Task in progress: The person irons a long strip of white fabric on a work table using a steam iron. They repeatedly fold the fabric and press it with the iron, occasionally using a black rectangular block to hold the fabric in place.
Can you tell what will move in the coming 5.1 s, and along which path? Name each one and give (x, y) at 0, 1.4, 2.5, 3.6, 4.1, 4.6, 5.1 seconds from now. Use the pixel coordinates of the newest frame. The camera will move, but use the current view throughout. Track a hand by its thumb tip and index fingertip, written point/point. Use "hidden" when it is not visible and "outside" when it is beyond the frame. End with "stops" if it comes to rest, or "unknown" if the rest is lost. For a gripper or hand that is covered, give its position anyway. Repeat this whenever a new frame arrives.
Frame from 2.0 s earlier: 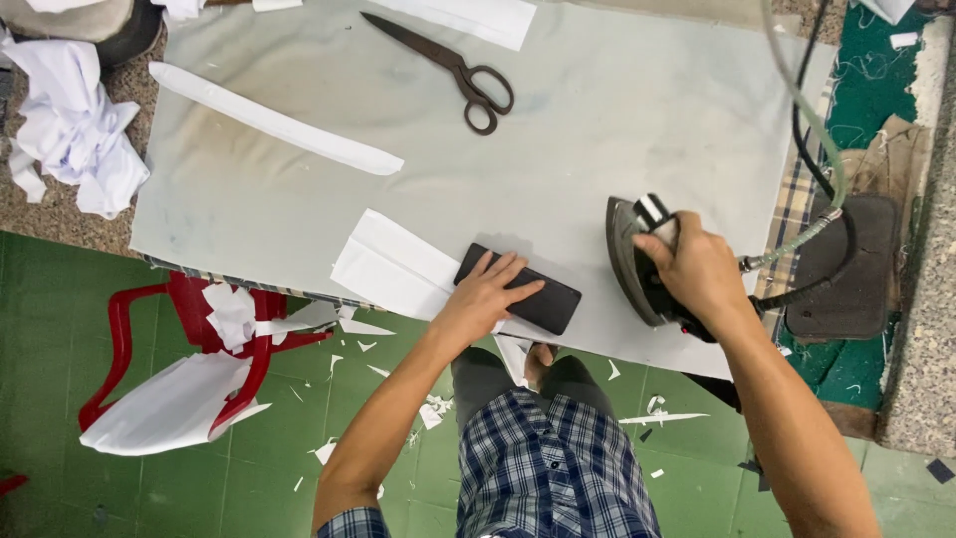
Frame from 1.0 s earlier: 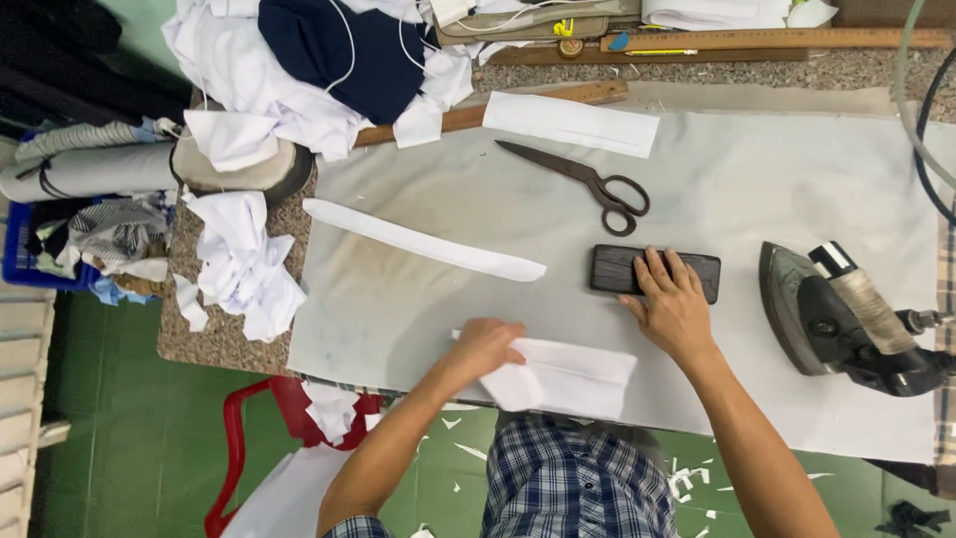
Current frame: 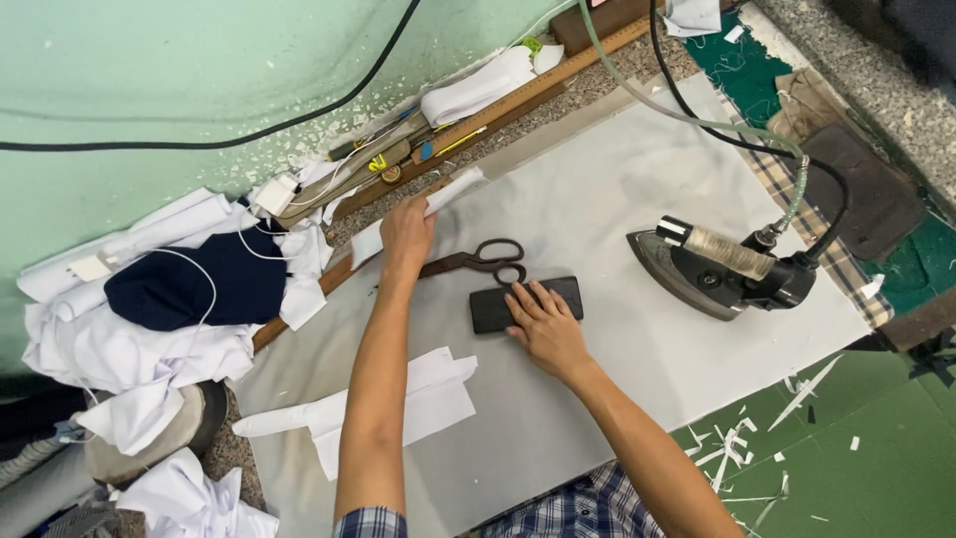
steam iron: (714, 269) (714, 269) (711, 313) (677, 359) (645, 365) (614, 368) (618, 369)
black rectangular block: (524, 305) (517, 283) stops
white rectangular fabric piece: (420, 211) (579, 465) (557, 428) (552, 429) (551, 427) (548, 429) (558, 434)
left hand: (434, 215)/(426, 205) (523, 444)/(520, 451) (620, 421)/(625, 393) (590, 406)/(585, 391) (571, 410)/(563, 394) (569, 416)/(553, 404) (491, 394)/(484, 376)
right hand: (507, 329)/(506, 296) (617, 426)/(611, 423) (689, 326)/(672, 287) (662, 390)/(652, 363) (632, 399)/(630, 377) (597, 400)/(598, 376) (605, 400)/(600, 377)

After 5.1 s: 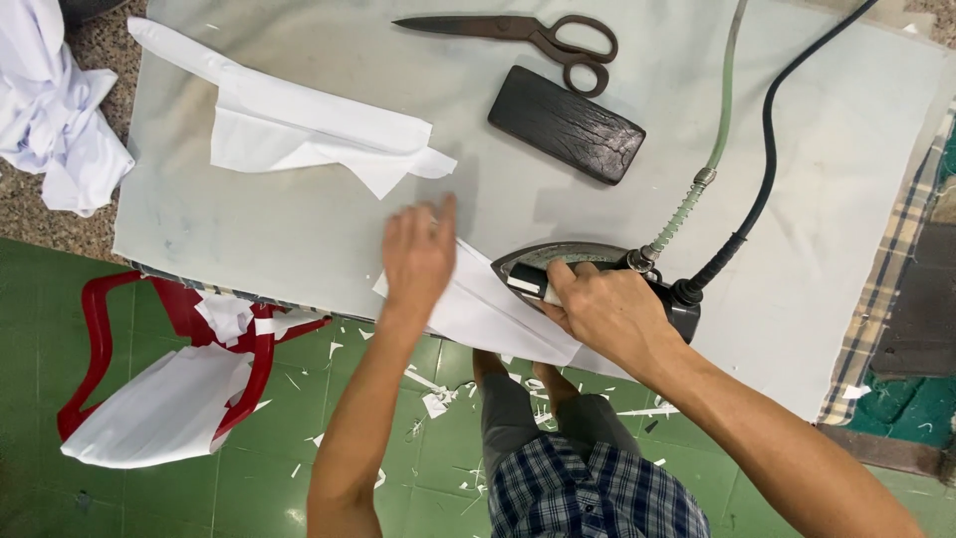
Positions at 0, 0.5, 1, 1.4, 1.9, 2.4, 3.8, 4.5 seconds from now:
steam iron: (592, 290) (572, 270) (559, 258) (552, 260) (528, 239) (504, 235) (508, 236) (510, 226)
black rectangular block: (566, 124) (566, 124) (566, 124) (566, 124) (566, 124) (566, 124) (313, 188) (358, 247)
left hand: (444, 217)/(451, 194) (486, 287)/(480, 260) (466, 271)/(461, 245) (455, 254)/(455, 219) (450, 271)/(443, 234) (410, 262)/(402, 232) (335, 228)/(313, 186) (394, 269)/(369, 231)
right hand: (552, 307)/(567, 284) (527, 281)/(549, 266) (519, 262)/(535, 250) (496, 273)/(522, 252) (466, 247)/(499, 230) (442, 245)/(472, 227) stops

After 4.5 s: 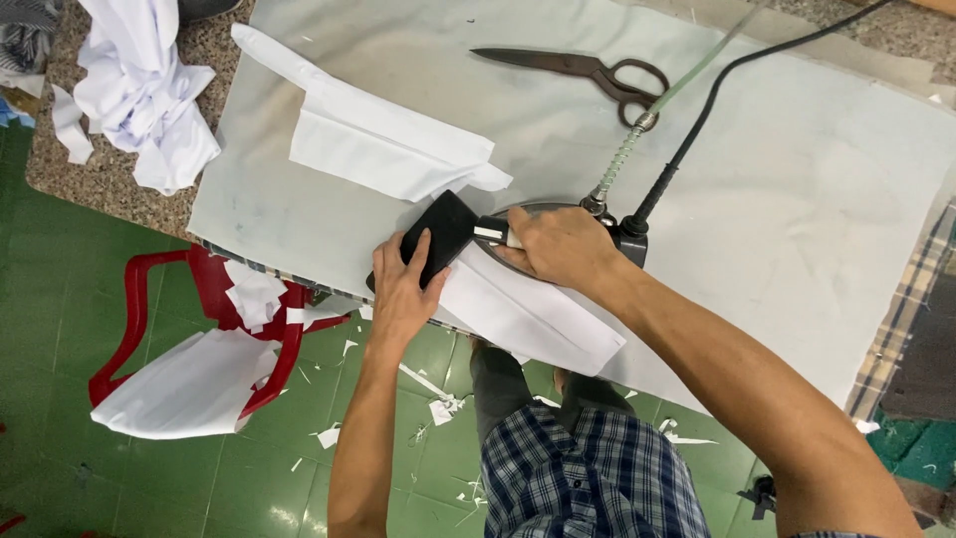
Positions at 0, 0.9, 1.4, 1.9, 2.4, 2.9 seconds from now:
steam iron: (556, 239) (642, 349) (761, 357) (796, 267) stops
black rectangular block: (424, 244) (556, 284) (643, 301) (668, 217) (661, 234) (650, 242)
white rectangular fabric piece: (523, 306) (523, 306) (523, 306) (524, 307) (466, 280) (388, 155)
left hand: (446, 268)/(428, 231) (530, 300)/(569, 256) (606, 311)/(641, 275) (531, 311)/(534, 269) (453, 270)/(465, 257) (383, 139)/(390, 139)
right hand: (503, 251)/(524, 230) (610, 379)/(626, 355) (759, 382)/(787, 353) (860, 226)/(861, 225) (587, 239)/(608, 218) (488, 184)/(497, 157)

